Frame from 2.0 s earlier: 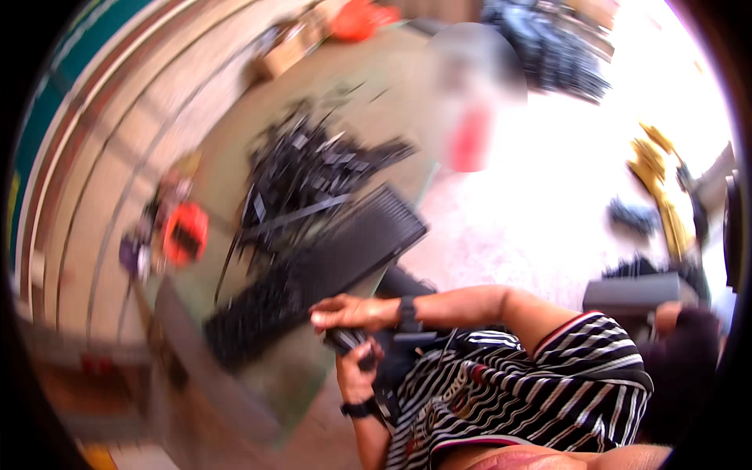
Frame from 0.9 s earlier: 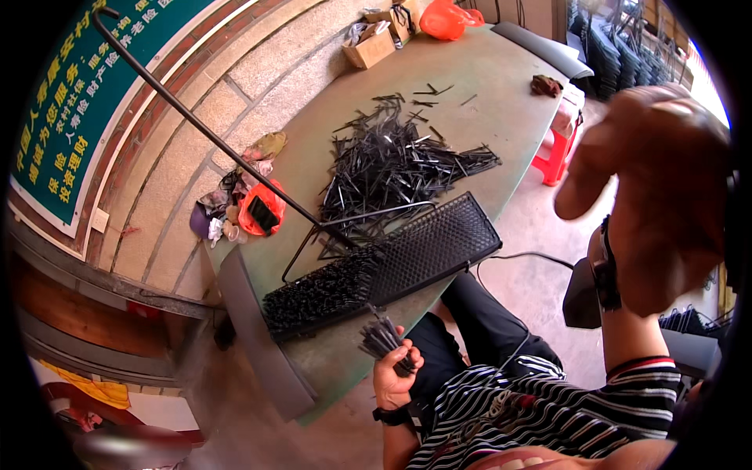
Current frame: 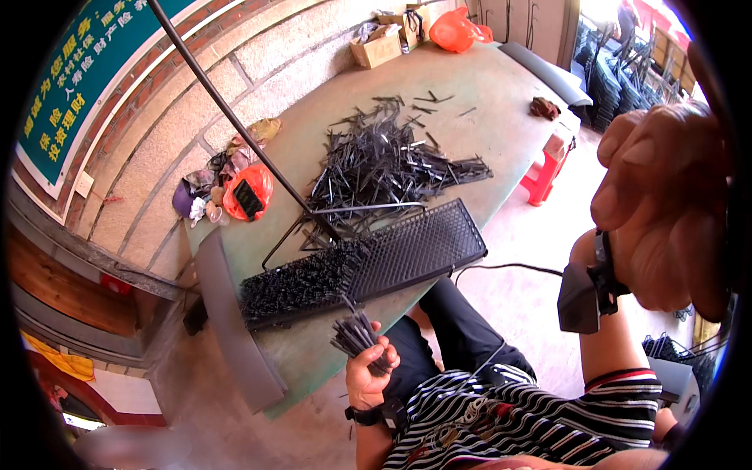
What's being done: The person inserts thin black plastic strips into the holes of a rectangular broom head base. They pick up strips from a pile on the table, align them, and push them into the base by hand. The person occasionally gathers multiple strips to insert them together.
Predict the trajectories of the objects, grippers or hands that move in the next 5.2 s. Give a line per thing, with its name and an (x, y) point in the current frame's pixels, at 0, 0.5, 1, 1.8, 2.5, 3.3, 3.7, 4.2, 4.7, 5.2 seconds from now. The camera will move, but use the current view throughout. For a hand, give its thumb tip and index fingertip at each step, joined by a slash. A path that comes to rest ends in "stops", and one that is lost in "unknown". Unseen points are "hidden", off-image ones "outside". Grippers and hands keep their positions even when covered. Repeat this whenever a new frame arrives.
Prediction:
bundle of black plastic strips: (361, 341) (365, 330) (385, 312) (373, 308) (369, 307) (373, 310) (366, 313) (367, 309) (362, 309) (360, 312)
left hand: (377, 351)/(374, 329) (384, 339)/(382, 317) (402, 324)/(404, 299) (395, 312)/(388, 301) (382, 310)/(377, 294) (389, 307)/(384, 296) (382, 307)/(375, 298) (387, 306)/(382, 299) (384, 305)/(374, 299) (378, 311)/(372, 305)
right hand: (665, 163)/(674, 106) (627, 156)/(619, 93) (404, 261)/(400, 260) (379, 228)/(381, 217) (371, 236)/(372, 235) (378, 285)/(382, 285) (385, 288)/(385, 278) (385, 285)/(394, 290) (379, 263)/(380, 263) (373, 237)/(370, 230)

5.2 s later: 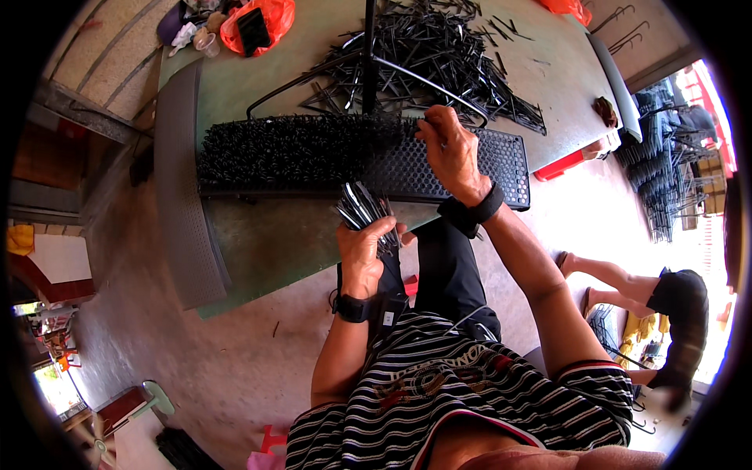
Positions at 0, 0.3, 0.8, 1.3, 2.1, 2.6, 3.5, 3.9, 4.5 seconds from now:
bundle of black plastic strips: (368, 211) (368, 212) (373, 210) (372, 209) (365, 213) (362, 211) (363, 218) (354, 221) (351, 221)
left hand: (393, 219)/(386, 208) (395, 218)/(386, 206) (402, 215)/(393, 209) (397, 214)/(387, 206) (393, 214)/(385, 205) (384, 210)/(380, 204) (390, 225)/(383, 211) (380, 223)/(375, 218) (378, 223)/(371, 217)
right hand: (425, 126)/(428, 116) (416, 130)/(420, 130) (429, 127)/(436, 115) (406, 157)/(413, 153) (407, 133)/(414, 122) (417, 244)/(399, 233) (414, 143)/(416, 132) (396, 138)/(396, 131) (388, 142)/(390, 133)

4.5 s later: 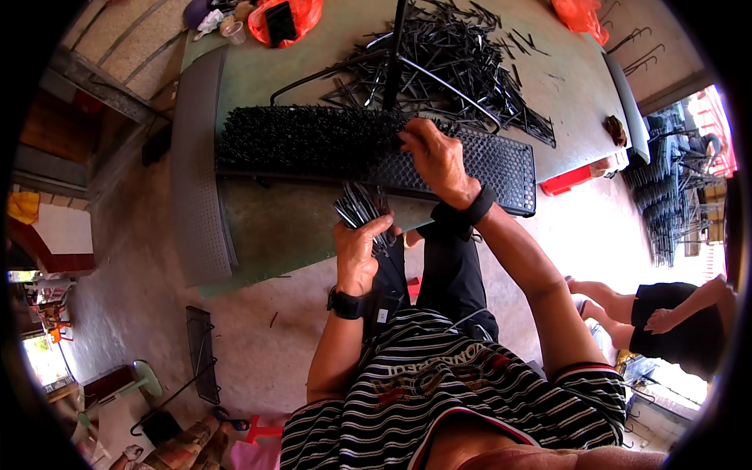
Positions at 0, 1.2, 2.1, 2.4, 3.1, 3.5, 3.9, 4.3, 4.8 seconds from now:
left hand: (389, 216)/(383, 209) (383, 209)/(376, 200) (383, 211)/(373, 199) (384, 213)/(379, 203) (387, 216)/(381, 201) (379, 215)/(377, 204) (370, 207)/(369, 199) (375, 207)/(368, 200) (392, 214)/(389, 207)
right hand: (405, 138)/(407, 130) (397, 151)/(396, 144) (404, 144)/(409, 137) (397, 153)/(395, 148) (419, 141)/(419, 140) (393, 154)/(396, 147) (400, 237)/(378, 213) (423, 201)/(420, 186) (411, 180)/(408, 174)

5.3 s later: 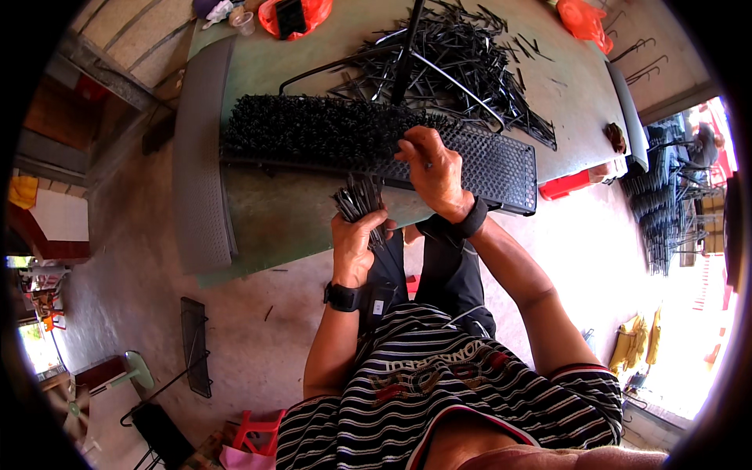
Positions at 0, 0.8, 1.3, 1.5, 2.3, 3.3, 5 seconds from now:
bundle of black plastic strips: (362, 204) (363, 202) (361, 206) (374, 202) (384, 202) (395, 200) (378, 197)
left hand: (385, 211)/(380, 200) (384, 209)/(381, 200) (380, 210)/(378, 202) (398, 210)/(396, 200) (405, 208)/(403, 198) (417, 205)/(414, 195) (394, 204)/(387, 190)
right hand: (405, 145)/(408, 137) (409, 148)/(413, 140) (393, 166)/(387, 159) (400, 177)/(402, 172) (433, 132)/(438, 121) (451, 130)/(461, 125) (418, 156)/(423, 155)

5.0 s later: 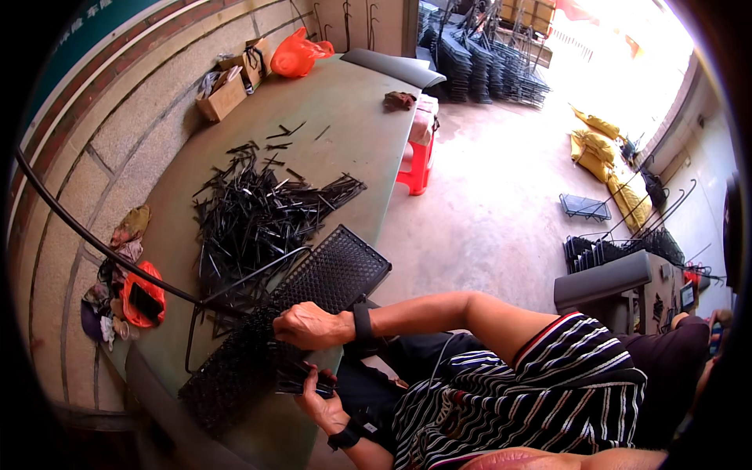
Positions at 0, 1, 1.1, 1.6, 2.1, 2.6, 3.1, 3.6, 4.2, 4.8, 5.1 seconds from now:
small bunch of black plastic strips: hidden hidden hidden (301, 362) (323, 361) (305, 342) hidden hidden hidden hidden hidden
left hand: (312, 372)/(302, 366) (313, 371)/(303, 361) (314, 365)/(305, 357) (315, 369)/(308, 362) (325, 371)/(322, 358) (304, 374)/(301, 364) (311, 371)/(306, 364) (315, 365)/(306, 356) (300, 373)/(300, 366) stops
right hand: (283, 339)/(285, 334) (303, 361)/(305, 356) (305, 360)/(309, 357) (308, 364)/(310, 363) (312, 357)/(320, 357) (318, 345)/(306, 340) (320, 371)/(316, 363) (300, 358)/(311, 352) (296, 357)/(300, 358) (273, 323)/(268, 314) (271, 325)/(267, 318)

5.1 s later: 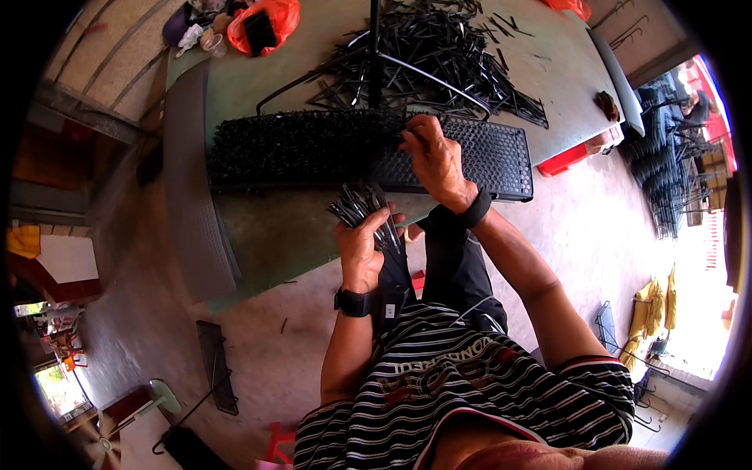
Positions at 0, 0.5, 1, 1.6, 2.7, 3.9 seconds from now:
left hand: (386, 209)/(381, 199) (400, 206)/(394, 196) (404, 204)/(397, 196) (397, 215)/(390, 202) (393, 210)/(386, 204) (402, 212)/(395, 205)
right hand: (408, 136)/(413, 126) (397, 188)/(398, 188) (405, 186)/(406, 188) (423, 142)/(425, 129) (409, 143)/(411, 132) (401, 177)/(403, 181)

